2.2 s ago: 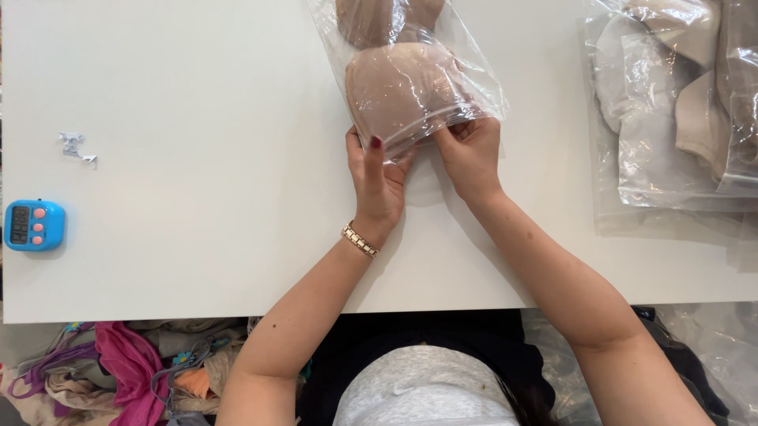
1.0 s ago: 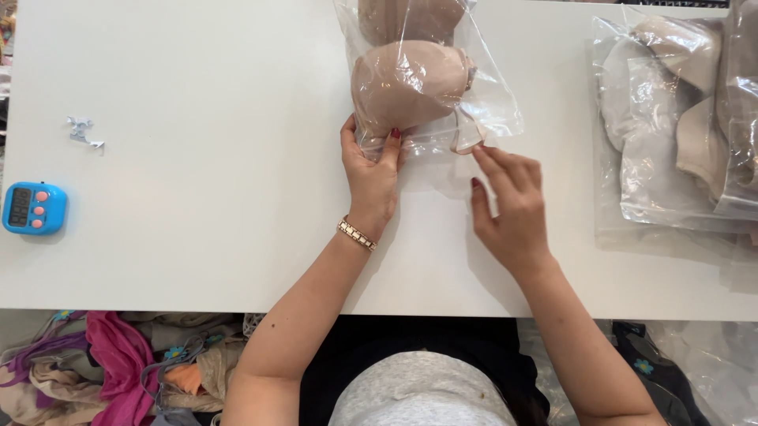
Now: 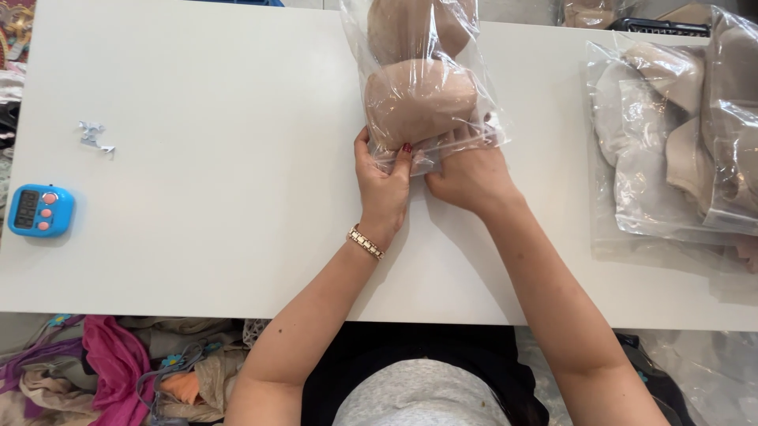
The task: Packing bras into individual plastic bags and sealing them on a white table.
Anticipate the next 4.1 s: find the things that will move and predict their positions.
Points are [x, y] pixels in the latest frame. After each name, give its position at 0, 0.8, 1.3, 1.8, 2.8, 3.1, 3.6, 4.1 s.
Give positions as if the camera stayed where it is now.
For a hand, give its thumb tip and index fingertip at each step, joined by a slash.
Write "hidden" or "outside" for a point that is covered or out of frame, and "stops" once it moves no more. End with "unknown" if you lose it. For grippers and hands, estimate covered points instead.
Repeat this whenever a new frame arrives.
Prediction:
left hand: [412, 146]/[380, 123] [414, 152]/[382, 123] [408, 153]/[371, 121] [411, 152]/[373, 125] [420, 159]/[387, 124] stops
right hand: [421, 170]/[437, 124] [494, 90]/[460, 87] [451, 103]/[443, 94] [481, 148]/[479, 110] [440, 109]/[450, 92] [469, 91]/[455, 86] [456, 107]/[449, 94] [503, 126]/[486, 109]

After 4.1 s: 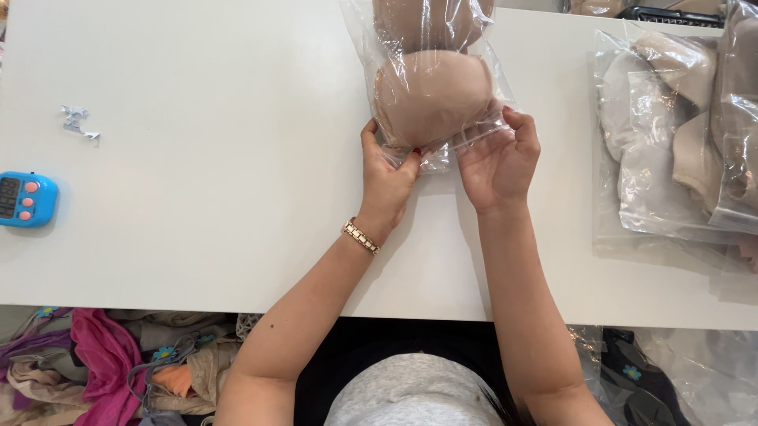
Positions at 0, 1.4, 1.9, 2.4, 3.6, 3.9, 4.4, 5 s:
clear plastic bag with beige bra: [432, 63] [435, 61] [443, 63] [446, 65] [459, 69] [466, 69] [471, 136] [448, 135]
left hand: [418, 151]/[383, 116] [396, 148]/[356, 102] [396, 147]/[358, 100] [400, 149]/[364, 102] [411, 150]/[374, 101] [409, 153]/[378, 99] [407, 217]/[375, 149] [398, 216]/[359, 158]
right hand: [506, 118]/[488, 99] [502, 133]/[494, 158] [504, 142]/[495, 165] [497, 146]/[495, 162] [481, 143]/[478, 170] [494, 175]/[491, 197] [451, 104]/[483, 47] [435, 107]/[488, 55]

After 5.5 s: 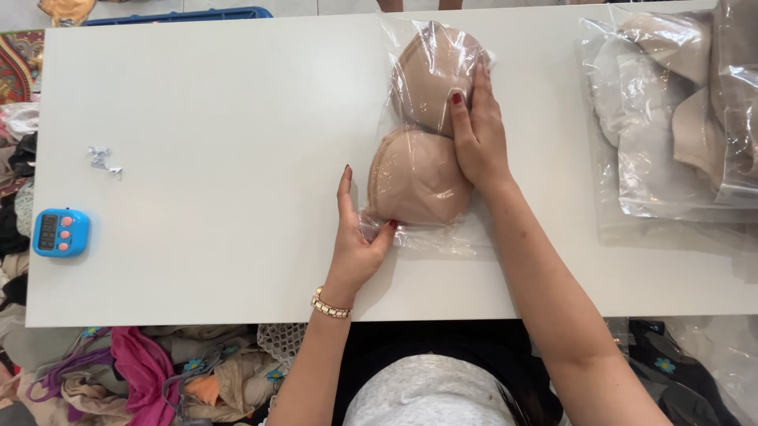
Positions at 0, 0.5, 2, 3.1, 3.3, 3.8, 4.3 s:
clear plastic bag with beige bra: [431, 134] [434, 139] [437, 142] [445, 137] [439, 128] [429, 75] [427, 65]
left hand: [392, 225]/[347, 169] [373, 197]/[380, 214] [373, 206]/[380, 199] [383, 192]/[344, 163] [368, 175]/[330, 150] [366, 124]/[358, 109] [411, 148]/[419, 139]
right hand: [460, 97]/[481, 64] [441, 115]/[455, 70] [375, 173]/[389, 107] [423, 139]/[433, 85] [417, 190]/[423, 139] [434, 155]/[433, 156] [436, 149]/[438, 151]

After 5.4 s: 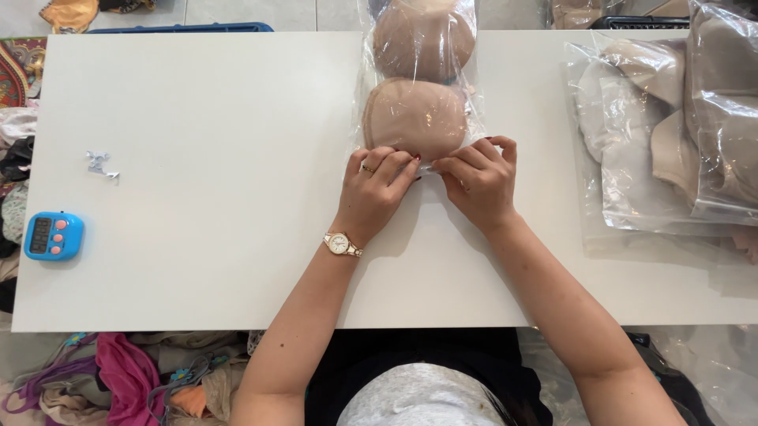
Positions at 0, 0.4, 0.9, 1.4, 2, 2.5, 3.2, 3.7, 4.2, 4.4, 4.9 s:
clear plastic bag with beige bra: [419, 85] [419, 85] [418, 84] [421, 85] [421, 86] [420, 85] [422, 93] [420, 134] stops
left hand: [417, 168]/[420, 162] [411, 168]/[411, 172] [407, 167]/[407, 170] [410, 170]/[410, 173] [412, 171]/[412, 176] [415, 169]/[414, 173] [417, 182]/[405, 179] [440, 97]/[441, 49] [468, 97]/[468, 63] [462, 99]/[463, 69] [460, 102]/[460, 81]
right hand: [443, 159]/[440, 166] [437, 160]/[438, 168] [442, 158]/[440, 161] [439, 161]/[437, 166] [434, 163]/[432, 168] [441, 159]/[438, 166] [436, 177]/[437, 184] [405, 204]/[415, 175] [392, 218]/[399, 162] [392, 217]/[398, 164] [390, 224]/[395, 160]

